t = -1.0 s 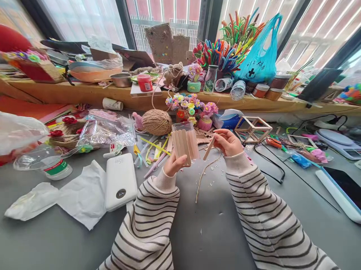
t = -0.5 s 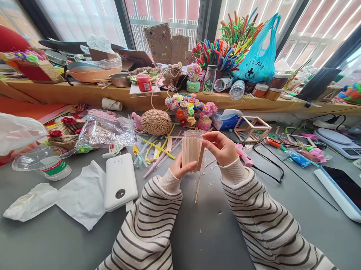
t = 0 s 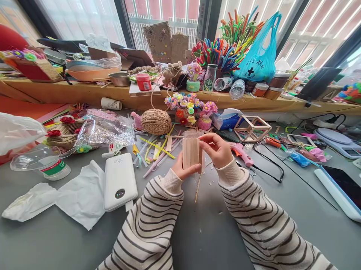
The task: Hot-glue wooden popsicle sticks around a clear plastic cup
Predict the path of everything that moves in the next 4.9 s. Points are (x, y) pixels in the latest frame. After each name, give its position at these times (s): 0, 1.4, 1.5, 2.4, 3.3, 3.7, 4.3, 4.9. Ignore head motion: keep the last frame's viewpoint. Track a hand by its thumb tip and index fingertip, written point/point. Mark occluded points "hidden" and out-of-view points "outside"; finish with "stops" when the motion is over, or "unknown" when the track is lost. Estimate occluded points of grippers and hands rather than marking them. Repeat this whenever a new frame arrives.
clear plastic cup covered with popsicle sticks: (193, 151) (192, 151) (191, 151) (185, 145) (189, 148) (191, 151) stops
wooden popsicle stick: (203, 158) hidden hidden hidden (200, 153) stops
left hand: (200, 166)/(192, 148) (191, 168)/(197, 164) (192, 168)/(195, 166) (190, 159)/(190, 157) (197, 161)/(193, 148) (201, 166)/(195, 148) stops

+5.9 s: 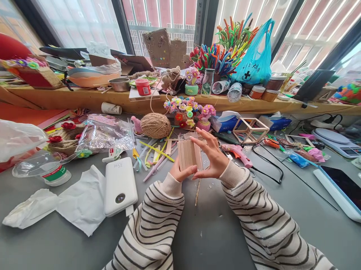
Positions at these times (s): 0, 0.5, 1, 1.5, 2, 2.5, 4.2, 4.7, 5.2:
clear plastic cup covered with popsicle sticks: (189, 154) (188, 154) (186, 153) (187, 154) (187, 154) (182, 151) (182, 147) (183, 151) (183, 151)
pink hot glue gun: (239, 154) (239, 154) (239, 154) (239, 154) (239, 154) hidden (235, 144) (223, 134) (210, 137)
left hand: (197, 166)/(192, 153) (195, 163)/(191, 151) (195, 161)/(192, 147) (194, 163)/(190, 152) (195, 162)/(192, 149) (178, 153)/(185, 147) (188, 161)/(190, 155) (171, 150)/(170, 149) (178, 154)/(176, 151)
right hand: (192, 179)/(190, 139) (191, 179)/(189, 141) (193, 180)/(190, 141) (192, 178)/(190, 141) (192, 179)/(190, 140) (214, 141)/(214, 134) (231, 148)/(234, 147) (224, 140)/(229, 137) (209, 145)/(217, 142)

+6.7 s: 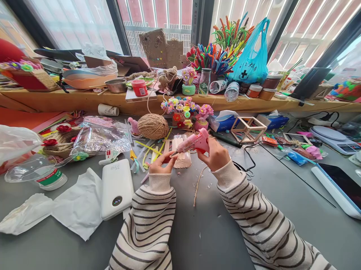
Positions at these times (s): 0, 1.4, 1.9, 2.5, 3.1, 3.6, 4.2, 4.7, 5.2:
pink hot glue gun: (196, 141) (198, 140) (200, 140) (201, 138) (204, 137) (205, 136) (207, 136) (209, 135) (210, 134)
right hand: (198, 148)/(202, 140) (201, 146)/(205, 138) (204, 145)/(207, 137) (205, 144)/(207, 137) (208, 143)/(209, 136) (207, 142)/(210, 133) (211, 141)/(212, 131) (213, 140)/(214, 132) (215, 140)/(216, 134)

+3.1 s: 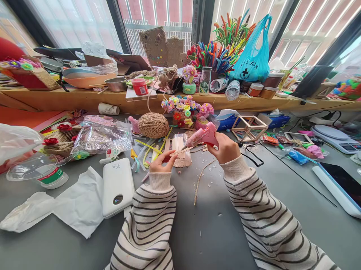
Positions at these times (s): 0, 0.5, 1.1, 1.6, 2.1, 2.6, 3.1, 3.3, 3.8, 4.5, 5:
pink hot glue gun: (204, 136) (206, 135) (208, 135) (209, 134) (211, 133) (212, 133) (213, 133) (213, 133) (213, 133) (227, 137) (224, 145)
right hand: (208, 142)/(209, 135) (208, 141)/(211, 132) (211, 140)/(212, 130) (214, 139)/(215, 131) (215, 139)/(216, 133) (216, 139)/(217, 133) (218, 139)/(218, 133) (217, 139)/(218, 133) (217, 139)/(220, 133) (225, 143)/(231, 142) (222, 151)/(228, 151)

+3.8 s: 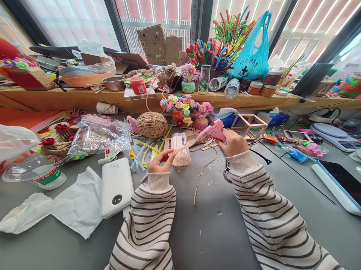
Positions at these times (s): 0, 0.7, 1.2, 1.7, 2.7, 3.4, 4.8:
wooden popsicle stick: (178, 151) (179, 146) (179, 145) (169, 141) (187, 152) (190, 151) (191, 151)
pink hot glue gun: (213, 132) (227, 136) (223, 144) (223, 145) (230, 146) stops
left hand: (175, 154)/(173, 150) (171, 152)/(168, 148) (169, 151)/(168, 147) (159, 150)/(158, 147) (176, 156)/(175, 151) (180, 158)/(179, 153) (189, 162)/(188, 161)
right hand: (217, 138)/(219, 132) (225, 142)/(231, 141) (221, 150)/(228, 149) (220, 149)/(230, 148) (189, 156)/(188, 150) (192, 154)/(191, 151) (191, 154)/(192, 153)

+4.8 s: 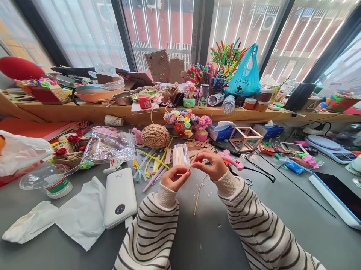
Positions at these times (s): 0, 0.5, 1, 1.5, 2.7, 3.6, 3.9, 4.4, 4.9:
wooden popsicle stick: (192, 162) (187, 159) (188, 159) (188, 159) (195, 155) (197, 154) (197, 154) (197, 154) (191, 163)
left hand: (190, 173)/(189, 172) (188, 173)/(189, 173) (192, 174)/(191, 174) (191, 174)/(191, 175) (166, 161)/(166, 162) unknown
right hand: (192, 165)/(193, 164) (187, 185)/(190, 148) (186, 181)/(190, 146) (186, 181)/(191, 147) (194, 168)/(201, 139) (203, 160)/(200, 145) (203, 160)/(199, 144) (203, 165)/(199, 140) (190, 185)/(190, 145)

